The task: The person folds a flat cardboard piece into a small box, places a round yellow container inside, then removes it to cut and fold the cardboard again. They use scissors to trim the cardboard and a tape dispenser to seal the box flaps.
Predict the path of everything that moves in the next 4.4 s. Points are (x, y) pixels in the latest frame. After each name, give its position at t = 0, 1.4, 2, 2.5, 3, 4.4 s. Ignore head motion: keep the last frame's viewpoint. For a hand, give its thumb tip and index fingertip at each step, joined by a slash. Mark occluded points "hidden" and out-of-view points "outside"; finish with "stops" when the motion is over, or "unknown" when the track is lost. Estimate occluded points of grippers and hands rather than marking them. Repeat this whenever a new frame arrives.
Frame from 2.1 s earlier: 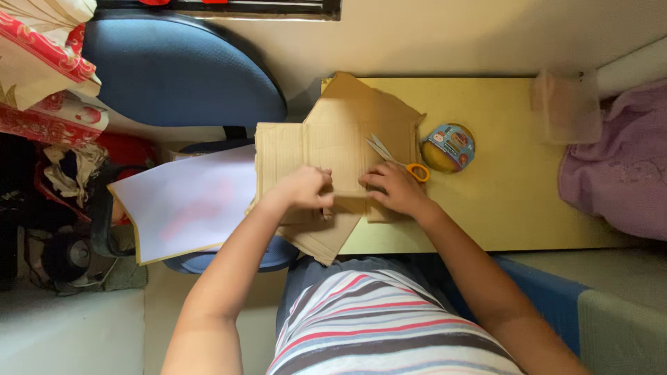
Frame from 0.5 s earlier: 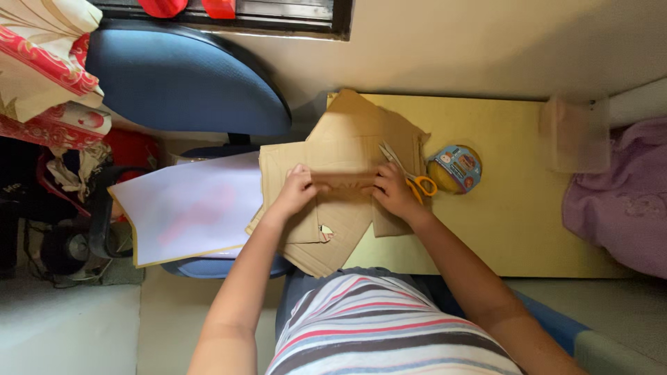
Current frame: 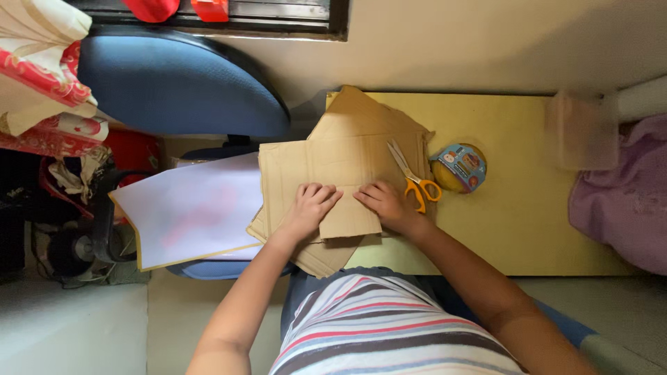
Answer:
left hand: (325, 209)/(340, 191) (344, 172)/(315, 153) (346, 177)/(347, 149) (346, 184)/(345, 143) (343, 183)/(350, 139) (355, 178)/(356, 138)
right hand: (368, 209)/(355, 194) (358, 160)/(372, 168) (353, 173)/(377, 173) (351, 184)/(375, 160) (356, 150)/(374, 171) (359, 187)/(371, 180)

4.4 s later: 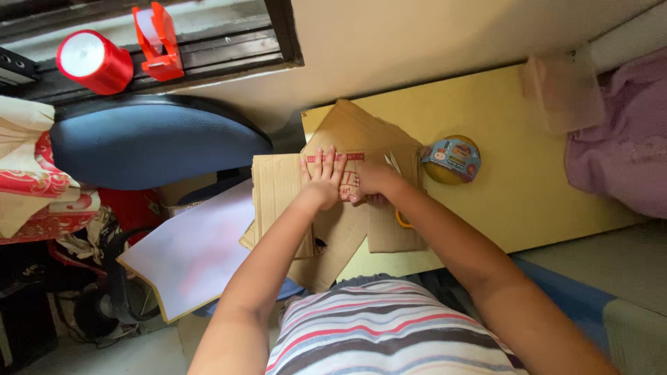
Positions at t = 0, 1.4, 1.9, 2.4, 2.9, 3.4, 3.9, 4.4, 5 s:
cut cardboard piece with flaps: (336, 187) (338, 209) (331, 215) (337, 202) (340, 199) (332, 209) (337, 208) stops
round yellow container with blue label: (451, 159) (369, 168) (335, 185) (368, 160) (477, 149) (478, 163) stops
left hand: (349, 196)/(341, 155) (355, 251)/(362, 234) (338, 246)/(345, 229) (312, 233)/(317, 219) (307, 228)/(301, 215) (276, 229)/(248, 216) (305, 235)/(290, 204) (291, 256)/(313, 223) (281, 223)/(273, 196)
right hand: (354, 204)/(365, 194) (381, 198)/(371, 142) (346, 214)/(329, 158) (369, 184)/(379, 130) (462, 165)/(508, 128) (374, 243)/(352, 212) (359, 226)/(343, 216) (355, 217)/(345, 208) (382, 235)/(347, 221)

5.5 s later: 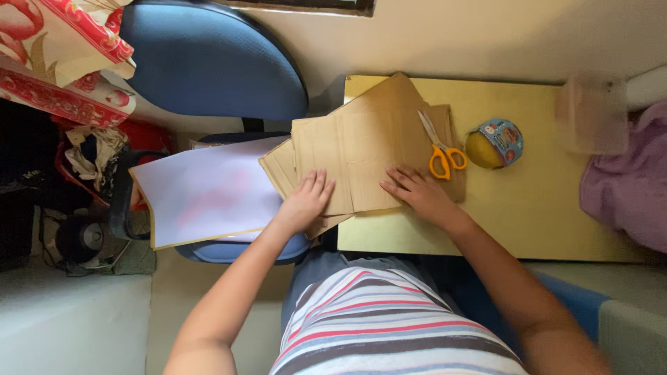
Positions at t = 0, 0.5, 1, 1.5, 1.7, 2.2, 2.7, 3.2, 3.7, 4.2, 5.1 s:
cut cardboard piece with flaps: (373, 161) (379, 161) (385, 160) (390, 160) (390, 159) (397, 156) (395, 156) (398, 155) (397, 154) (393, 149) (419, 158)
flat cardboard backing sheet: (384, 100) (384, 100) (384, 100) (384, 100) (384, 100) (384, 100) (384, 100) (384, 100) (384, 100) (384, 100) (365, 168)
left hand: (322, 206)/(332, 176) (342, 212)/(338, 180) (343, 205)/(345, 185) (310, 195)/(328, 172) (314, 183)/(327, 167) (318, 173)/(330, 162) (318, 175)/(335, 162) (323, 171)/(331, 159) (334, 157)/(322, 149) (319, 149)/(321, 155) (348, 137)/(345, 140)
right hand: (402, 197)/(381, 181) (372, 200)/(363, 178) (363, 187)/(355, 169) (367, 188)/(358, 165) (368, 186)/(359, 163) (371, 173)/(364, 161) (368, 174)/(359, 164) (357, 167)/(362, 165) (353, 154)/(367, 163) (350, 153)/(367, 161) (384, 149)/(393, 157)

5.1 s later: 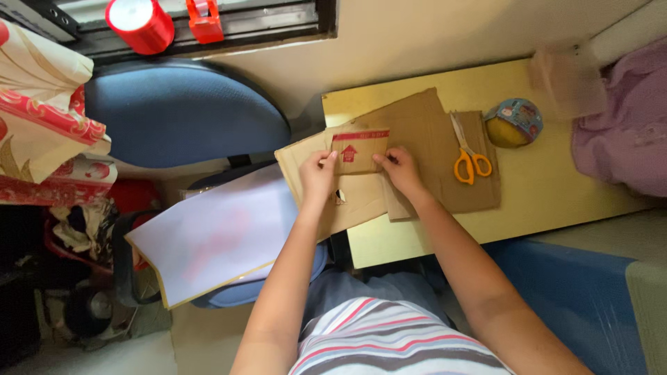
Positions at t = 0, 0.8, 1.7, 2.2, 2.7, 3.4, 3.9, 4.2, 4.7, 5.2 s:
cut cardboard piece with flaps: (411, 158) (410, 150) (408, 143) (409, 143) (406, 145) (396, 136) (407, 146) (404, 146) (393, 154) (382, 157)
flat cardboard backing sheet: (360, 185) (369, 182) (369, 185) (370, 183) (369, 190) (357, 149) (410, 131) stops
left hand: (336, 152)/(333, 155) (339, 152)/(335, 168) (343, 164)/(326, 178) (362, 187)/(361, 156) (357, 188)/(355, 173) (372, 191)/(349, 171) (362, 194)/(338, 170) (346, 188)/(328, 176) (340, 195)/(346, 190) (332, 193)/(341, 187)
right hand: (374, 156)/(385, 161) (369, 153)/(384, 162) (367, 159)/(389, 163) (367, 158)/(388, 162) (342, 147)/(345, 133) (329, 144)/(327, 127) (368, 138)/(366, 126) (432, 201)/(419, 162) (437, 176)/(426, 163) (428, 161)/(426, 160)

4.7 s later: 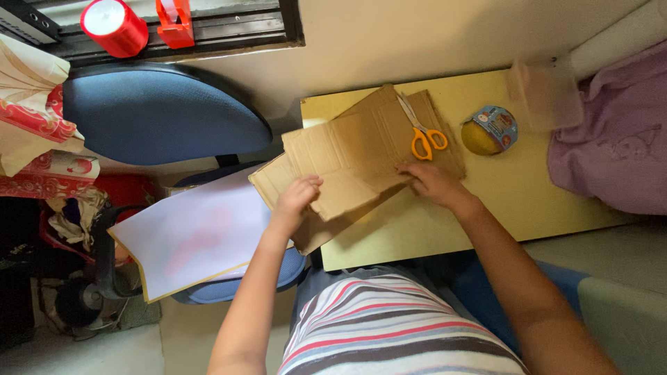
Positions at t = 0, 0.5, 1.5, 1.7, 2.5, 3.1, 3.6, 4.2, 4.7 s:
cut cardboard piece with flaps: (365, 158) (354, 160) (362, 174) (360, 172) (360, 180) (362, 178) (361, 174) (353, 161) (352, 160)
orange-handled scissors: (421, 131) (421, 131) (421, 131) (421, 131) (421, 131) (423, 159) (450, 161) stops
left hand: (310, 197)/(315, 191) (300, 194)/(310, 189) (345, 190)/(335, 158) (350, 185)/(309, 149) (343, 164)/(316, 143) (337, 154)/(318, 130) (336, 146)/(319, 124) (340, 148)/(317, 126) (341, 154)/(311, 120)
right hand: (410, 181)/(400, 168) (401, 166)/(401, 165) (360, 189)/(361, 177) (362, 190)/(359, 178) (367, 169)/(369, 157) (428, 169)/(426, 153) (404, 219)/(383, 210) (374, 175)/(397, 145) (362, 209)/(389, 144)

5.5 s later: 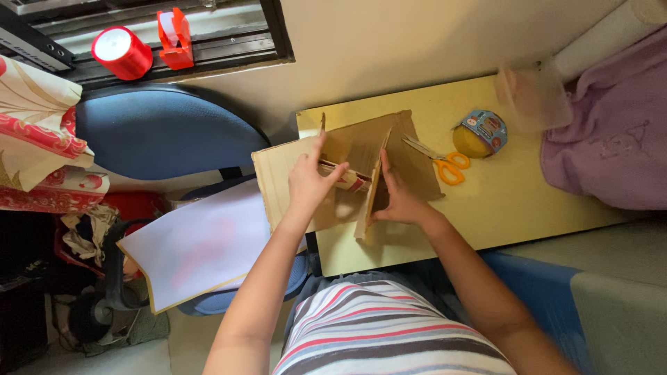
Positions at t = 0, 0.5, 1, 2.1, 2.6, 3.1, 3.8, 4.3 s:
cut cardboard piece with flaps: (350, 169) (339, 169) (342, 165) (333, 179) (333, 178) (327, 180) (324, 175) (321, 170)
left hand: (346, 168)/(321, 140) (322, 189)/(318, 169) (327, 184)/(322, 182) (340, 201)/(341, 187) (341, 209)/(348, 192) (353, 203)/(364, 177) (355, 192)/(360, 176) (356, 174)/(354, 167)
right hand: (368, 219)/(386, 150) (373, 222)/(377, 154) (401, 158)/(398, 150) (400, 220)/(382, 186) (398, 216)/(384, 197) (393, 210)/(384, 197) (405, 211)/(387, 178) (394, 170)/(398, 163)

